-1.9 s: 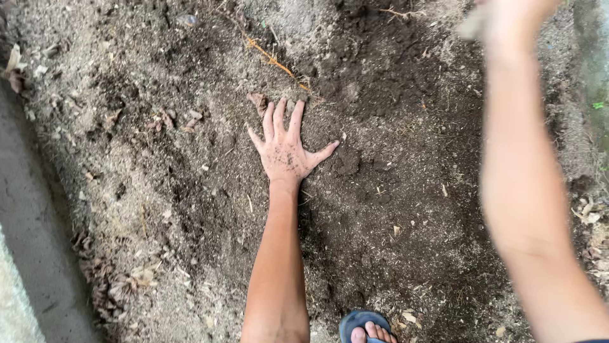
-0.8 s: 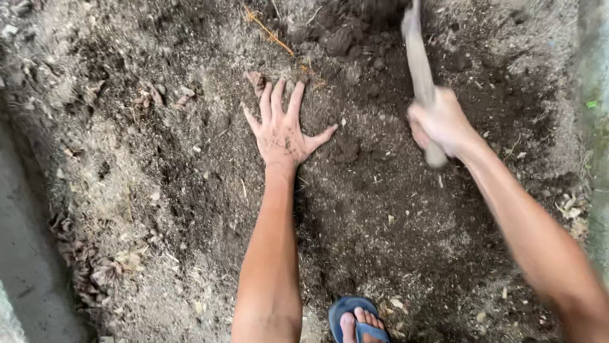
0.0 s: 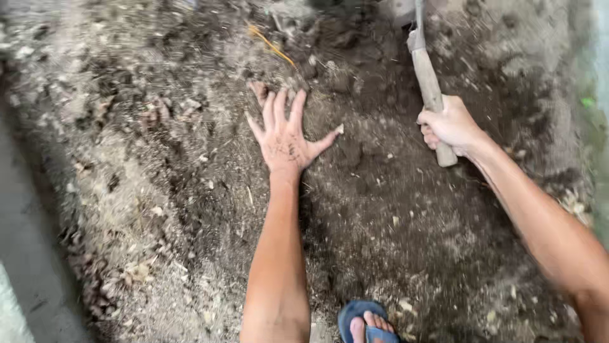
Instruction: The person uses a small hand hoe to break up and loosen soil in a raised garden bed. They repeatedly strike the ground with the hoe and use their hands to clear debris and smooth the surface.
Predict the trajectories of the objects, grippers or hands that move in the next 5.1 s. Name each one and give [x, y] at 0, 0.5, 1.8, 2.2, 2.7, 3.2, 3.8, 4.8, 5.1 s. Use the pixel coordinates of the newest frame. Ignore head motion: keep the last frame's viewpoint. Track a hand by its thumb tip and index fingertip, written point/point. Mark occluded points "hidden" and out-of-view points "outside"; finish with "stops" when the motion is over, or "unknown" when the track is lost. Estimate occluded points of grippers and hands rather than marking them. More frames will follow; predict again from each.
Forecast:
small hand hoe with wooden handle: [422, 62] [436, 75] [419, 62] [504, 33] [433, 69] [497, 221] [266, 286] stops
long orange root: [271, 46] [271, 46] [271, 46] [271, 46] [271, 46] [271, 46] hidden hidden [241, 9]
left hand: [338, 138]/[301, 95] [338, 140]/[301, 100] [337, 139]/[302, 99] [337, 138]/[301, 97] [337, 139]/[302, 97] [334, 157]/[308, 133] [252, 246]/[221, 217] [322, 77]/[310, 45] [340, 121]/[318, 92]
right hand: [420, 119]/[427, 115] [435, 36]/[438, 32] [428, 19]/[429, 22] [495, 79]/[488, 80] [427, 125]/[430, 122] [473, 280]/[473, 279] [335, 298]/[330, 269] [391, 50]/[398, 43] [374, 83]/[378, 41]

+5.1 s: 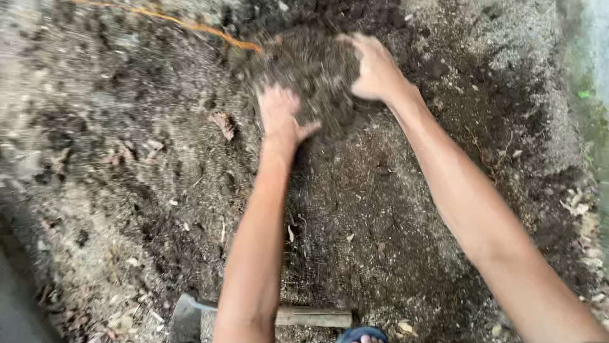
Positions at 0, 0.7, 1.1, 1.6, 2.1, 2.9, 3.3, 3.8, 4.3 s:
long orange root: [186, 24] [230, 148] [240, 150] [254, 166] [254, 167] [295, 191] [391, 185] hidden hidden
dark clump of soil and debris: hidden [419, 179] [444, 182] [480, 192] outside hidden hidden hidden hidden
left hand: [316, 130]/[289, 100] [329, 226]/[325, 193] [344, 237]/[332, 202] [352, 245]/[349, 214] [350, 251]/[347, 211] [382, 251]/[375, 237] [442, 297]/[448, 280] [384, 267]/[391, 216] [390, 222]/[410, 199]
right hand: [348, 85]/[347, 39] [407, 192]/[407, 158] [425, 187]/[443, 163] [482, 182]/[474, 179] [554, 198]/[540, 180] [506, 214]/[491, 202] [410, 265]/[396, 252] outside/[367, 338] [434, 217]/[430, 210]

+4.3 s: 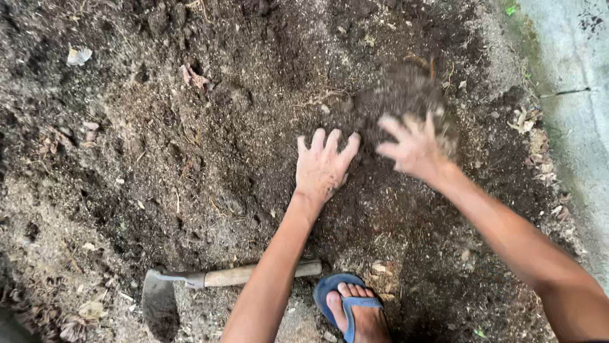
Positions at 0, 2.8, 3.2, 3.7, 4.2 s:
left hand: [342, 161]/[354, 132] [286, 102]/[266, 49] [334, 224]/[319, 158] [408, 238]/[407, 179] [300, 177]/[286, 132]
right hand: [391, 154]/[385, 147] outside [375, 59]/[373, 73] [459, 113]/[469, 109] [390, 186]/[411, 146]

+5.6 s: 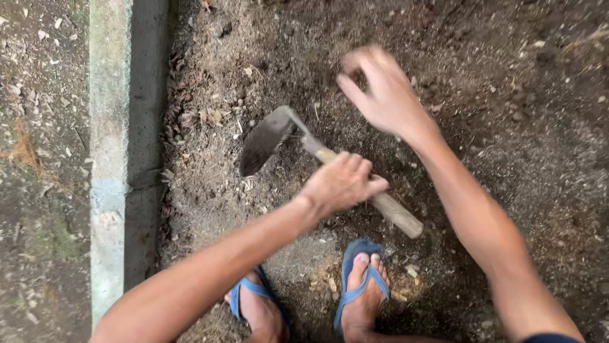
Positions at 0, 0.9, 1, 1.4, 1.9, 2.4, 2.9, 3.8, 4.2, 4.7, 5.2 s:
small hand hoe with wooden handle: [324, 155] [421, 46] [366, 31] [354, 165] [316, 117] [443, 192] [365, 145] [411, 143] [562, 157] [474, 220] [403, 59]
left hand: [369, 183]/[374, 177] [299, 168]/[281, 141] [290, 180]/[265, 157] [238, 192]/[202, 186] [245, 197]/[211, 187] [246, 195]/[213, 184] [244, 193]/[214, 181] [291, 130]/[262, 115] [321, 154]/[291, 134] [329, 156]/[302, 133] [402, 211]/[389, 176]
right hand: [345, 83]/[352, 72] [393, 143]/[399, 128] [349, 129]/[353, 106] [377, 219]/[376, 188] [334, 169]/[334, 160] [454, 247]/[455, 212] [378, 201]/[380, 186] [418, 223]/[425, 205] [516, 232]/[519, 234] [477, 273]/[483, 257] [413, 145]/[413, 145]

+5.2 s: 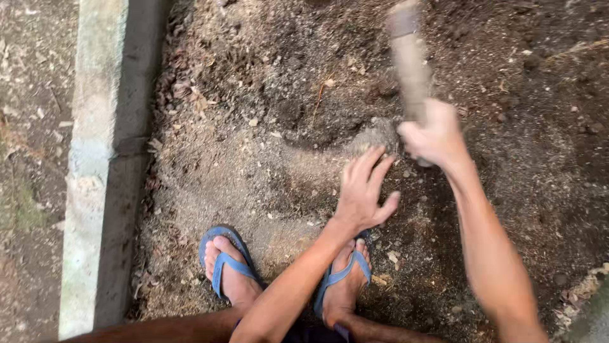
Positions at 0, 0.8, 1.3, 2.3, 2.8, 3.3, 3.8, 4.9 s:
small hand hoe with wooden handle: [407, 48] [365, 35] [356, 148] [405, 154] [328, 127] [394, 130] [432, 145] [541, 211]
left hand: [396, 192]/[387, 157] [314, 189]/[299, 165] [304, 122]/[297, 112] [363, 125]/[364, 117] [295, 100]/[291, 88] [367, 92]/[359, 85] [399, 114]/[397, 110] [323, 123]/[317, 77]
right hand: [411, 131]/[411, 131] [364, 121]/[363, 125] [391, 192]/[375, 162] [449, 197]/[450, 173] [382, 170]/[383, 161] [423, 183]/[423, 152] [468, 191]/[472, 169] [438, 210]/[502, 191]

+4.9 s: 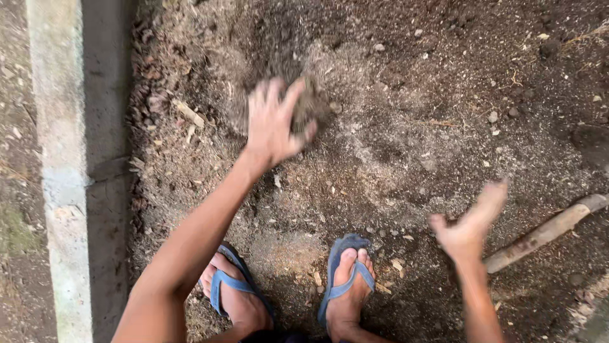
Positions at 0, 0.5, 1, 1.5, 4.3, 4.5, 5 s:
small hand hoe with wooden handle: [561, 223] [561, 223] [561, 223] [561, 223] hidden hidden [563, 235]
left hand: [311, 132]/[302, 81] [307, 138]/[306, 131] outside [279, 147]/[281, 94] unknown
right hand: [442, 215]/[511, 195] [365, 93]/[329, 75] outside [314, 138]/[304, 109] [272, 168]/[264, 158] [370, 179]/[375, 163] [495, 251]/[524, 267]

